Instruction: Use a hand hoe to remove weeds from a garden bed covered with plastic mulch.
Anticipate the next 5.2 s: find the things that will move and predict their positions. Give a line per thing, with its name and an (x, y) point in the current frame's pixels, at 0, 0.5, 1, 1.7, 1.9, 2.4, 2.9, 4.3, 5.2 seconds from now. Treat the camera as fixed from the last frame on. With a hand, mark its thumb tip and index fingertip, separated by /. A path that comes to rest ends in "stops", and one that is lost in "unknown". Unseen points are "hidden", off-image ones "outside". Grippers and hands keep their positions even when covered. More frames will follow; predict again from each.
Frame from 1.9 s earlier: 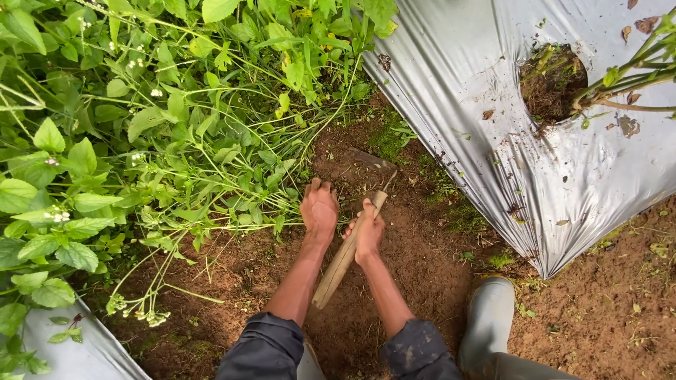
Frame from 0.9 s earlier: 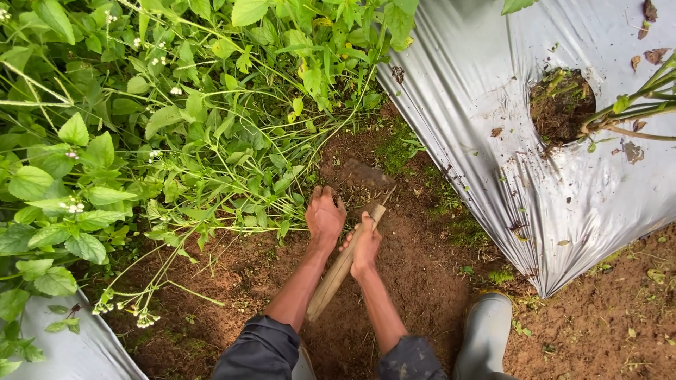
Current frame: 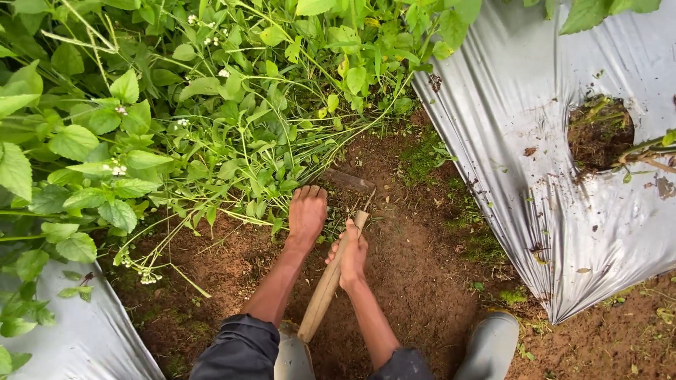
hand hoe with wooden handle: (340, 254) (340, 245) (334, 260) (354, 244) (350, 239) (378, 239) (355, 270) (394, 253) (386, 285)
left hand: (321, 198)/(322, 198) (321, 200)/(322, 202) (326, 193)/(324, 177) (329, 205)/(333, 202) (328, 206)/(333, 201) (336, 206)/(333, 207) (350, 205)/(348, 192) (438, 161)/(437, 170) (466, 200)/(462, 202)
right hand: (349, 222)/(341, 238) (350, 215)/(343, 230) (336, 232)/(330, 248) (358, 216)/(351, 231) (353, 212)/(347, 226) (389, 210)/(377, 224) (359, 243)/(352, 258) (405, 230)/(392, 240) (405, 252)/(385, 258)

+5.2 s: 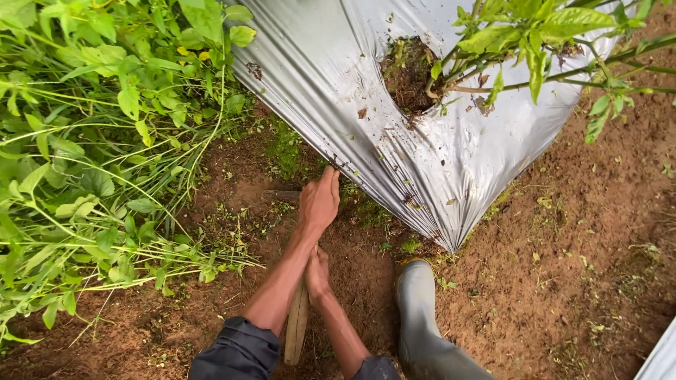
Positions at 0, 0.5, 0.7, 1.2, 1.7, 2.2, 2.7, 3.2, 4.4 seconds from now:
hand hoe with wooden handle: (303, 283) (300, 290) (303, 288) (300, 271) (300, 266) (293, 257) (294, 258) (287, 250) (288, 224)
left hand: (335, 176)/(337, 178) (351, 189)/(340, 183) (350, 191)/(345, 184) (321, 189)/(317, 185) (324, 166)/(313, 153) (286, 151)/(278, 146) (292, 135)/(288, 130) (275, 157)/(273, 155) (232, 265)/(212, 258)
right hand: (310, 244)/(296, 256) (304, 250)/(294, 259) (308, 247)/(299, 264) (304, 245)/(295, 259) (305, 235)/(297, 236) (292, 230)/(291, 234) (297, 233)/(294, 248) (283, 223)/(280, 237) (279, 200)/(285, 209)

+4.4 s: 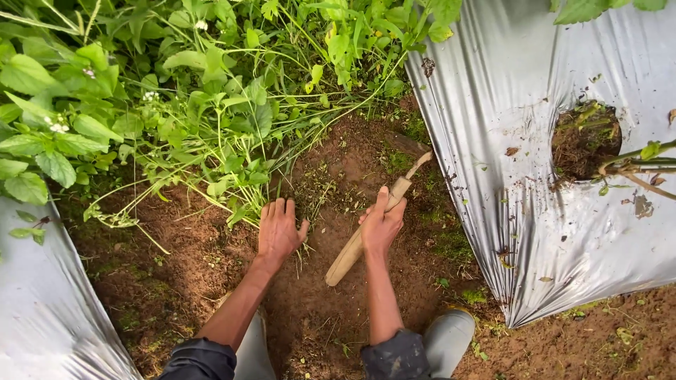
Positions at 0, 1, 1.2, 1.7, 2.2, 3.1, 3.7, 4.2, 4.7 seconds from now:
hand hoe with wooden handle: (378, 214) (394, 225) (386, 229) (386, 225) (380, 229) (383, 230) (379, 219) (376, 223) (372, 237)
left hand: (305, 220)/(292, 206) (389, 174)/(384, 161) (384, 175)/(380, 167) (376, 184)/(374, 177) (372, 181)/(373, 173) (376, 177)/(378, 171) (354, 182)/(359, 176) (357, 188)/(359, 179) (367, 180)/(359, 182)
right hand: (383, 190)/(381, 200) (393, 209)/(389, 215) (388, 213)/(385, 219) (386, 211)/(385, 217) (382, 215)/(378, 222) (388, 215)/(381, 219) (380, 202)/(377, 209) (373, 207)/(373, 211) (380, 220)/(373, 227)

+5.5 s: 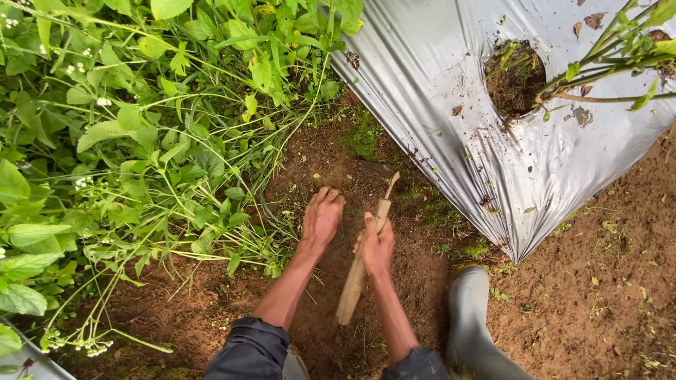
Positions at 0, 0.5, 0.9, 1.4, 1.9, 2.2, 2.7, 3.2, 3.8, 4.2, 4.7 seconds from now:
hand hoe with wooden handle: (372, 234) (372, 246) (348, 257) (353, 221) (323, 285) (328, 292) (362, 234) (358, 230) (358, 229) (359, 226) (353, 229)
bunch of leafy green weeds: (177, 211) (177, 211) (177, 211) (177, 211) (177, 211) (177, 211) (177, 211) (200, 238) (187, 247) (187, 253) (206, 249)
left hand: (343, 204)/(338, 204) (342, 218)/(336, 210) (325, 220)/(319, 215) (297, 247)/(302, 220) (306, 284)/(290, 228) (293, 265)/(308, 230) (298, 260)/(300, 233) (287, 244)/(288, 249) (232, 240)/(220, 267) (245, 252)/(198, 295) (263, 262)/(247, 263)
right hand: (370, 218)/(365, 224) (377, 225)/(370, 234) (353, 230)/(347, 242) (354, 195)/(350, 207) (314, 257)/(316, 270) (310, 270)/(318, 283) (342, 219)/(346, 228) (345, 212)/(349, 222) (345, 212)/(349, 221) (347, 209)/(350, 218) (340, 214)/(344, 221)

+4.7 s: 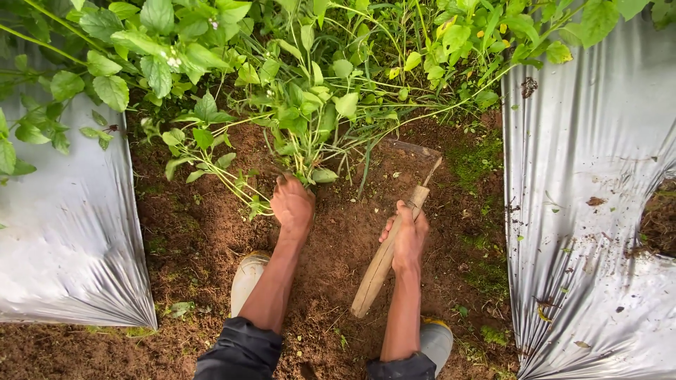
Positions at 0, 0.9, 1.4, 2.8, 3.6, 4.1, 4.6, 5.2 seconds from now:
hand hoe with wooden handle: (401, 223) (355, 233) (354, 229) (402, 228) (387, 227) (377, 239) (287, 288) (379, 237)
bunch of leafy green weeds: (277, 146) (282, 142) (289, 135) (279, 153) (258, 199) (252, 201) (237, 191) (199, 209)
left hand: (305, 193)/(293, 183) (323, 157)/(323, 171) (338, 151)/(316, 132) (335, 182)/(322, 152) (305, 232)/(284, 208) (287, 247)/(269, 223) (246, 235)/(227, 216) (330, 246)/(326, 215)
right hand: (402, 202)/(398, 211) (350, 211)/(345, 221) (351, 202)/(345, 214) (414, 205)/(403, 217) (399, 203)/(384, 212) (390, 214)/(378, 225) (292, 261)/(285, 273) (392, 213)/(381, 223)

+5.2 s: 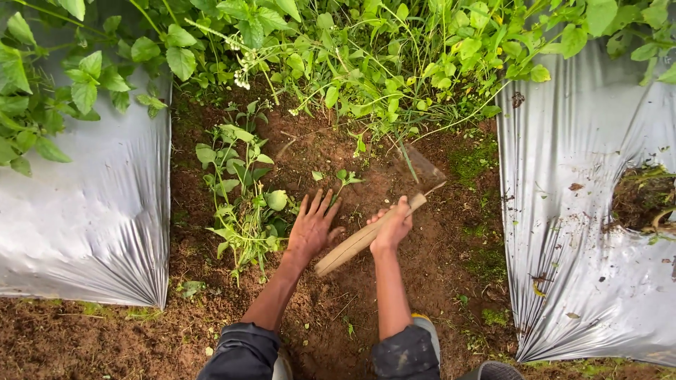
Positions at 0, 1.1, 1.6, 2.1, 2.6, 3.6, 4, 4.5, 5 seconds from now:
hand hoe with wooden handle: (390, 220) (300, 267) (404, 234) (430, 195) (443, 205) (459, 158) (459, 160) (462, 159) (445, 167)
left hand: (343, 229)/(340, 201) (271, 211)/(272, 197) (356, 197)/(350, 198) (444, 149)/(440, 143) (451, 111)/(486, 111) (433, 134)/(423, 143) (443, 129)/(429, 132) (444, 137)/(431, 141) (415, 142)/(415, 144)
right hand: (403, 196)/(392, 208) (300, 236)/(296, 252) (417, 210)/(405, 222) (441, 172)/(431, 182) (450, 190)/(443, 194) (455, 147)/(460, 152) (455, 153)/(457, 158) (457, 150)/(464, 154) (444, 159)/(453, 160)

